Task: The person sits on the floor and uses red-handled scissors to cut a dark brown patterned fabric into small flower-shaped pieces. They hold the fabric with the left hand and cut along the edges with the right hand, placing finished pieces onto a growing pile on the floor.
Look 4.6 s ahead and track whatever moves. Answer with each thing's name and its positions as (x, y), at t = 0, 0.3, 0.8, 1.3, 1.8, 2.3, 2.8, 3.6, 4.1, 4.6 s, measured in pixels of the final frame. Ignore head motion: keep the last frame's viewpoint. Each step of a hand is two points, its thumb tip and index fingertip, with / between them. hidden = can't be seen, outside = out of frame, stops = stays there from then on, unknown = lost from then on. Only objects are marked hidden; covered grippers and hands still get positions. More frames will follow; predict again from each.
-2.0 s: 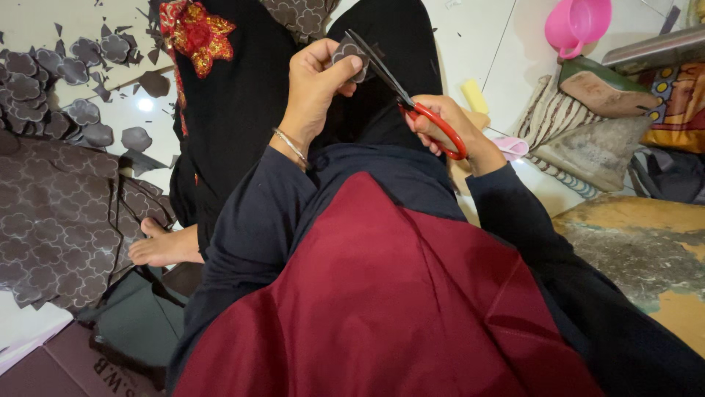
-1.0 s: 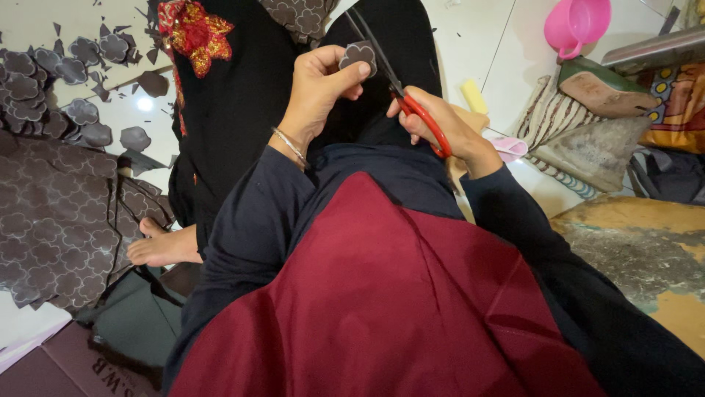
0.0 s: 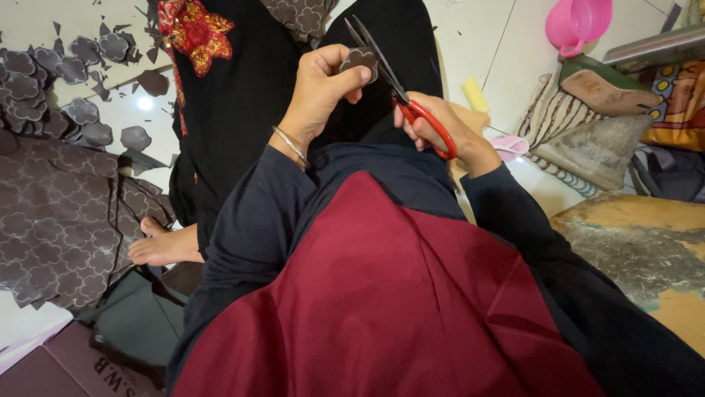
right hand: (420, 122)/(403, 125) (426, 122)/(397, 126) (428, 124)/(400, 130) (426, 124)/(391, 127) (424, 121)/(393, 128) (424, 126)/(399, 131) (430, 129)/(405, 133) (420, 127)/(409, 133) (421, 132)/(418, 134) (412, 132)/(411, 135)

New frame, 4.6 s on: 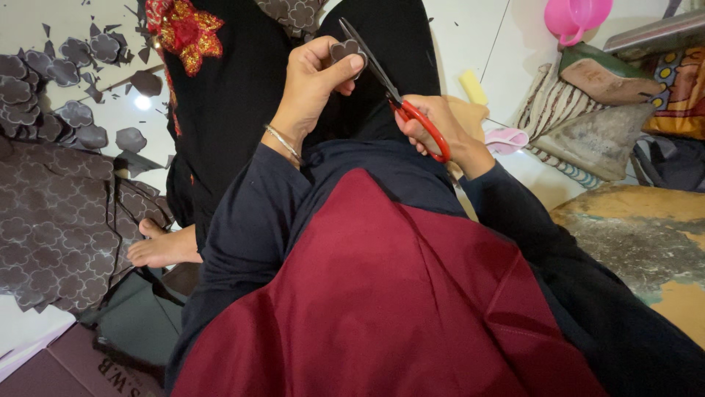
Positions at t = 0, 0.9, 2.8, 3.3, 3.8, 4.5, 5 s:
red-handled scissors: (399, 101) (395, 103) (424, 71) (420, 80) (414, 67) (419, 36) (412, 39)
brown flower-patterned fabric scrap: hidden hidden hidden (286, 0) (324, 2) (356, 33) (318, 8)
right hand: (409, 128)/(409, 129) (411, 128)/(403, 132) (415, 86)/(408, 99) (410, 100)/(405, 110) (401, 100)/(397, 92) (391, 68)/(399, 51) (387, 64)/(394, 59)

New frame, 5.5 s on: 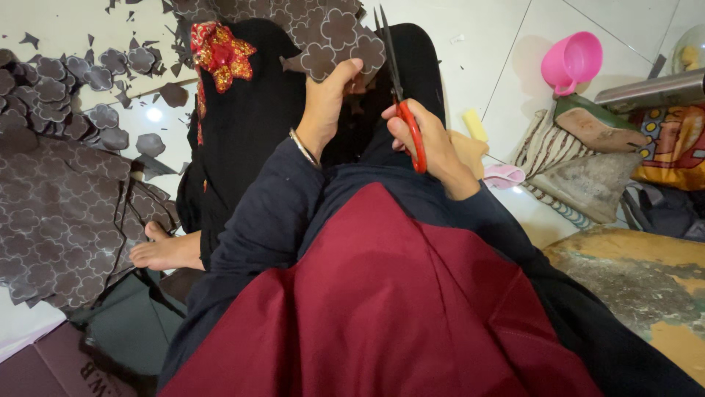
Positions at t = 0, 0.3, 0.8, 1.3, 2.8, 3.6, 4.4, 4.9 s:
red-handled scissors: (401, 101) (397, 104) (395, 105) (391, 104) (395, 108) (408, 122) stops
left hand: (356, 58)/(356, 53) (368, 65)/(368, 56) (370, 66)/(370, 59) (367, 64)/(365, 57) (366, 66)/(364, 59) (353, 56)/(354, 57) (365, 66)/(362, 62) (375, 75)/(371, 68)
right hand: (391, 121)/(387, 118) (392, 122)/(383, 120) (395, 122)/(380, 123) (392, 124)/(374, 122) (404, 129)/(392, 138) (406, 143)/(403, 147) (411, 152)/(407, 151) (412, 139)/(402, 146)

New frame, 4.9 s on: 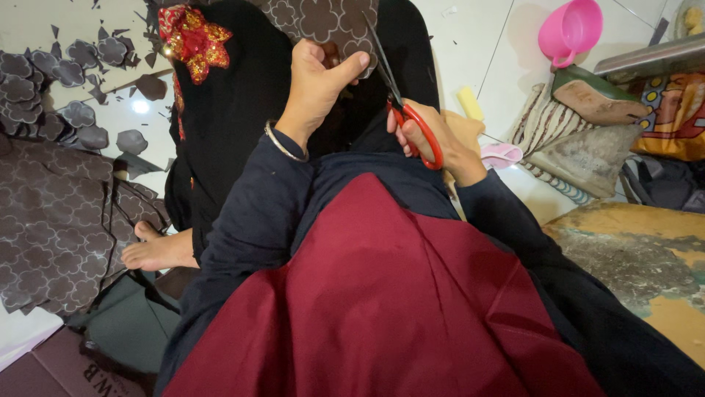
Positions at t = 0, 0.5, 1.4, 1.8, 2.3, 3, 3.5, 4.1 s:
red-handled scissors: (399, 103) (396, 101) (408, 100) (421, 99) (419, 103) (420, 107) (415, 108) (409, 108)
brown flower-patterned fabric scrap: (331, 21) (328, 22) (340, 24) (356, 25) (371, 29) (377, 36) stops
left hand: (363, 55)/(359, 47) (363, 55)/(360, 46) (363, 59)/(357, 40) (361, 65)/(361, 34) (367, 65)/(362, 23) (368, 73)/(356, 12) (367, 76)/(349, 11) (366, 75)/(348, 9)
right hand: (404, 122)/(395, 129) (410, 128)/(400, 131) (416, 128)/(418, 127) (432, 128)/(438, 127) (423, 133)/(422, 127) (444, 135)/(437, 132) (422, 129)/(426, 135) (423, 129)/(419, 138)

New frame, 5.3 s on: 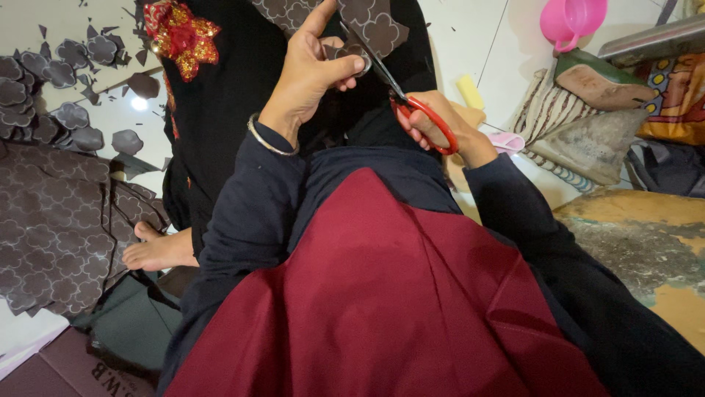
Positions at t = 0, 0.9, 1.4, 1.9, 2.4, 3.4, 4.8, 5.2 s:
red-handled scissors: (402, 97) (425, 101) (411, 96) (407, 93) (405, 94) (401, 98) (400, 99) (371, 121)
brown flower-patterned fabric scrap: (370, 25) (343, 9) (357, 7) (387, 25) (389, 31) (386, 38) (384, 37) (351, 61)
left hand: (361, 64)/outside (328, 23)/outside (340, 29)/(340, 4) (366, 55)/(365, 8) (365, 59)/(372, 20) (366, 61)/(373, 37) (361, 60)/(364, 40) (333, 80)/(332, 57)
right hand: (418, 115)/(414, 127) (442, 113)/(425, 138) (431, 101)/(414, 135) (433, 104)/(404, 132) (426, 107)/(403, 128) (412, 111)/(403, 131) (405, 115)/(400, 134) (366, 140)/(376, 148)

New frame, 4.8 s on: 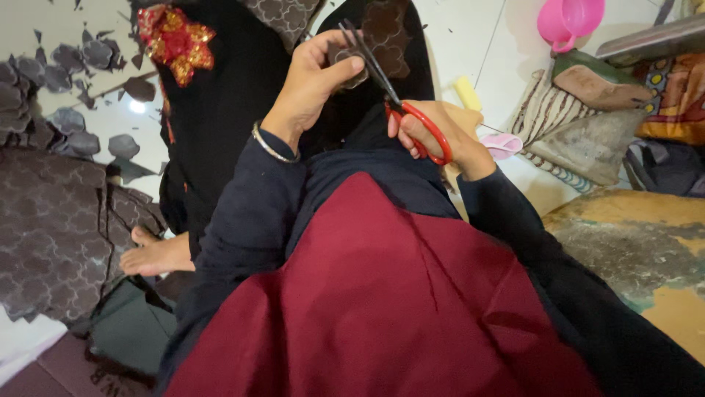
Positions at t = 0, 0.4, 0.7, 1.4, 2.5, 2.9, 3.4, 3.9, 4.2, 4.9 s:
red-handled scissors: (397, 101) (369, 123) (353, 123) (389, 118) (400, 107) (402, 105) (409, 99) (390, 61) (401, 44) (392, 76)
brown flower-patterned fabric scrap: (380, 40) (348, 63) (328, 63) (374, 53) (388, 50) (389, 51) (374, 44) hidden hidden hidden
small brown fabric flower: hidden hidden hidden hidden hidden hidden (351, 71) (359, 62) (359, 64) (337, 26)
left hand: (358, 63)/(361, 43) (330, 82)/(329, 59) (312, 82)/(313, 64) (349, 80)/(350, 46) (365, 73)/(370, 38) (365, 74)/(370, 38) (361, 69)/(360, 29) (362, 57)/(352, 50) (363, 65)/(362, 50) (335, 26)/(334, 16)
right hand: (402, 118)/(397, 136) (363, 143)/(374, 150) (345, 144)/(367, 151) (389, 135)/(384, 147) (403, 127)/(400, 133) (410, 127)/(414, 134) (416, 117)/(421, 127) (368, 81)/(376, 80) (377, 62)/(382, 66) (380, 95)/(381, 88)

